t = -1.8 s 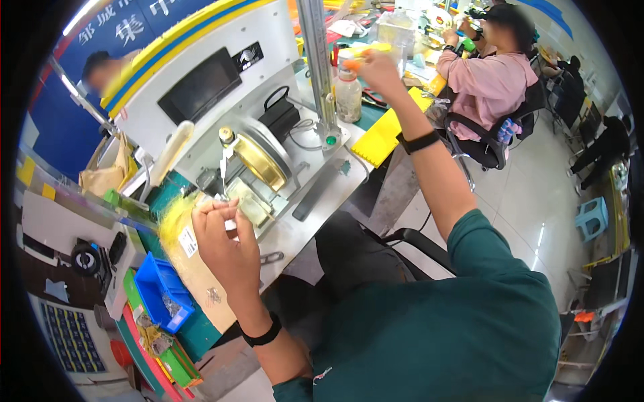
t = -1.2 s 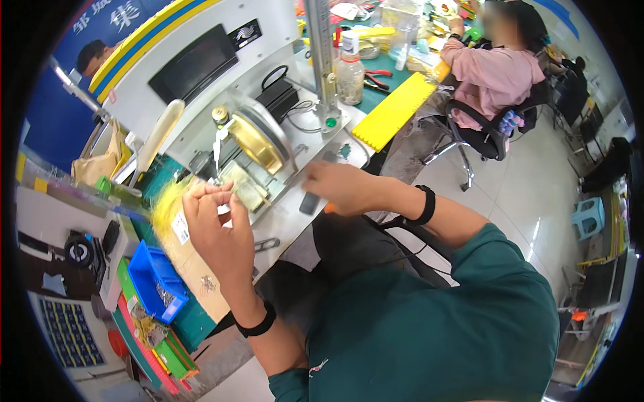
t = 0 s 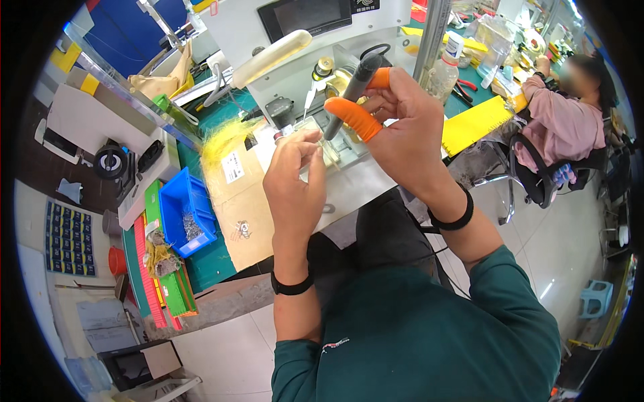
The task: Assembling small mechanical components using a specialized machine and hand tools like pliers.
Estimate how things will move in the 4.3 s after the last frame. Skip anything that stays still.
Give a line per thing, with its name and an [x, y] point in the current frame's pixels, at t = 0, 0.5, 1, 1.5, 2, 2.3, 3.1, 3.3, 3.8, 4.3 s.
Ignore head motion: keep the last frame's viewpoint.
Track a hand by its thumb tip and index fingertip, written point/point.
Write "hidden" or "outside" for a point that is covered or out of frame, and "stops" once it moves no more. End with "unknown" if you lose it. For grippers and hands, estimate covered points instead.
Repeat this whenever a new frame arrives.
black stick-shaped lighter tool: [351, 93] [350, 101] [328, 128] [371, 170] [380, 162] stops
left hand: [318, 152]/[315, 148] [317, 153]/[314, 150] [318, 162]/[316, 142] [326, 132]/[322, 128] [341, 109]/[339, 106] [346, 102]/[346, 102] [349, 118]/[352, 118] [356, 135]/[352, 132] [335, 130]/[334, 134] [355, 142]/[352, 141]
right hand: [329, 111]/[356, 87] [331, 120]/[355, 95] [315, 149]/[341, 117] [379, 180]/[372, 164] [382, 91]/[376, 87] [371, 101]/[371, 102] [387, 124]/[387, 113] [379, 134]/[379, 123] [425, 98]/[427, 83] outside

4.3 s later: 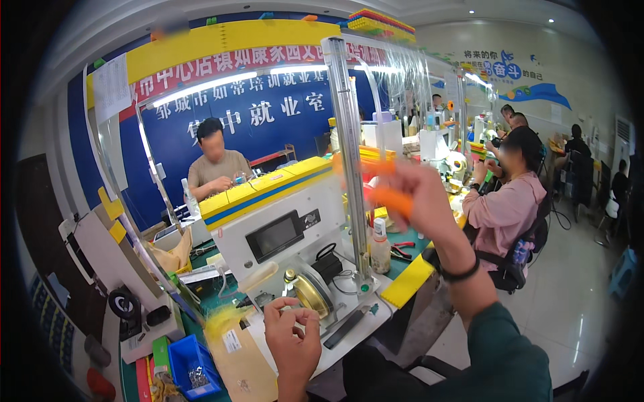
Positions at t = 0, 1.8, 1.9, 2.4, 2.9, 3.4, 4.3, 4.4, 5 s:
left hand: [315, 317]/[312, 316] [358, 307]/[353, 312] [360, 303]/[355, 305] [384, 292]/[379, 290] [393, 297]/[391, 295] [414, 301]/[413, 299] [414, 294]/[418, 273] [410, 295]/[419, 274] [417, 287]/[423, 273]

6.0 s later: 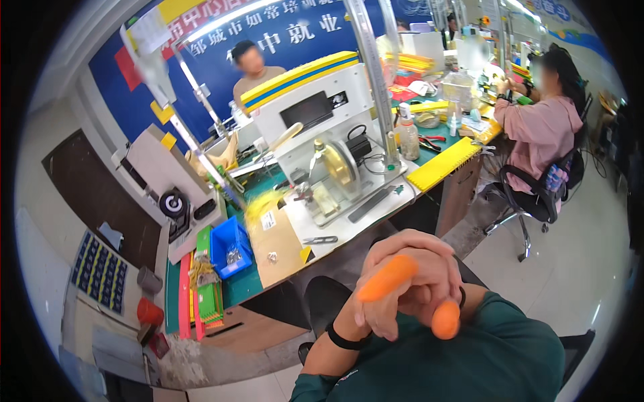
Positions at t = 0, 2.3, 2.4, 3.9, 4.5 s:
left hand: [408, 270]/[438, 250] [404, 251]/[392, 228] [400, 245]/[386, 219] [372, 292]/[354, 270] [360, 288]/[344, 263]
right hand: [442, 282]/[402, 262] [372, 266]/[349, 210] [370, 264]/[351, 200] [360, 245]/[376, 280] [363, 302]/[364, 305]

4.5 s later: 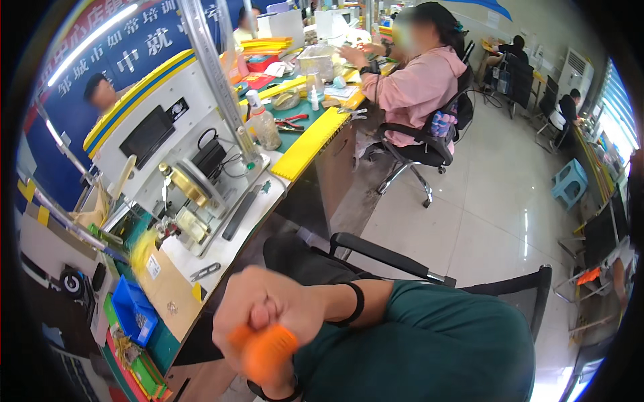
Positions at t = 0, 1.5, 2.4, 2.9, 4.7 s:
left hand: [263, 319]/[231, 300] [272, 322]/[253, 324] [196, 303]/[176, 310] [232, 366]/[241, 369] [193, 235]/[171, 248]
right hand: [255, 373]/[260, 367] [217, 372]/[208, 341] [188, 332]/[185, 184] outside/[199, 376] [188, 306]/[211, 292]

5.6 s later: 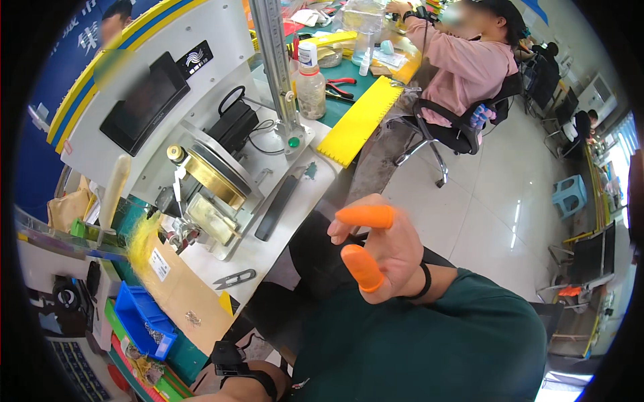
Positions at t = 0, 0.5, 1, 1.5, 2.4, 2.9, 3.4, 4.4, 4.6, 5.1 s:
wood-fronted desk drawer: [207, 390] [207, 390] [207, 390] [207, 390] outside outside outside outside stops
right hand: [335, 255]/[344, 218] [309, 260]/[313, 222] [303, 271]/[303, 232] [279, 265]/[273, 249] [232, 390]/[223, 391] [225, 398]/[211, 398] [217, 393]/[205, 392] [213, 388]/[193, 389] [203, 386]/[177, 379] [180, 380]/[163, 366]

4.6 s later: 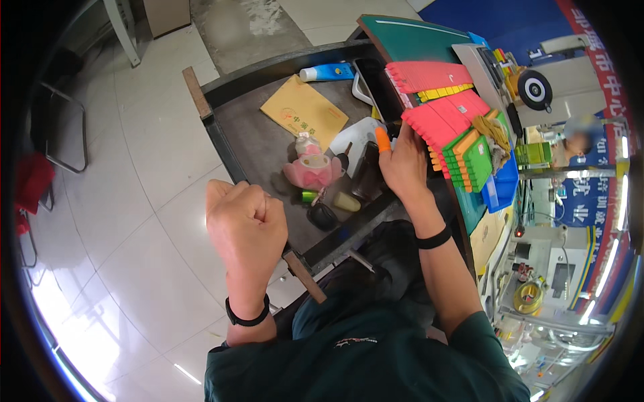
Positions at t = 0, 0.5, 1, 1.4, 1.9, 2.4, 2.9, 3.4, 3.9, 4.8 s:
wood-fronted desk drawer: [300, 163] [291, 152] [301, 158] [354, 144] [396, 148] [467, 237] stops
sheet of red-bordered sticker labels: hidden hidden [344, 141] [426, 209] [481, 279] [496, 306] [489, 338] [485, 326] [482, 330] [481, 335]
left hand: [264, 202]/[258, 220] [266, 204]/[260, 219] [264, 203]/[258, 221] [338, 149]/[319, 172] [398, 138]/[394, 126] [445, 207]/[424, 210] [488, 324]/[505, 301] [492, 315]/[495, 304] [488, 329]/[491, 321] [487, 330]/[490, 324]
right hand: [380, 138]/[407, 113] [391, 105]/[410, 96] [354, 191]/[363, 160] [434, 257]/[447, 242] [480, 306]/[490, 300] [491, 319]/[496, 317] [482, 343]/[486, 348] [478, 344]/[487, 341] [472, 336]/[485, 333] [477, 336]/[480, 333]

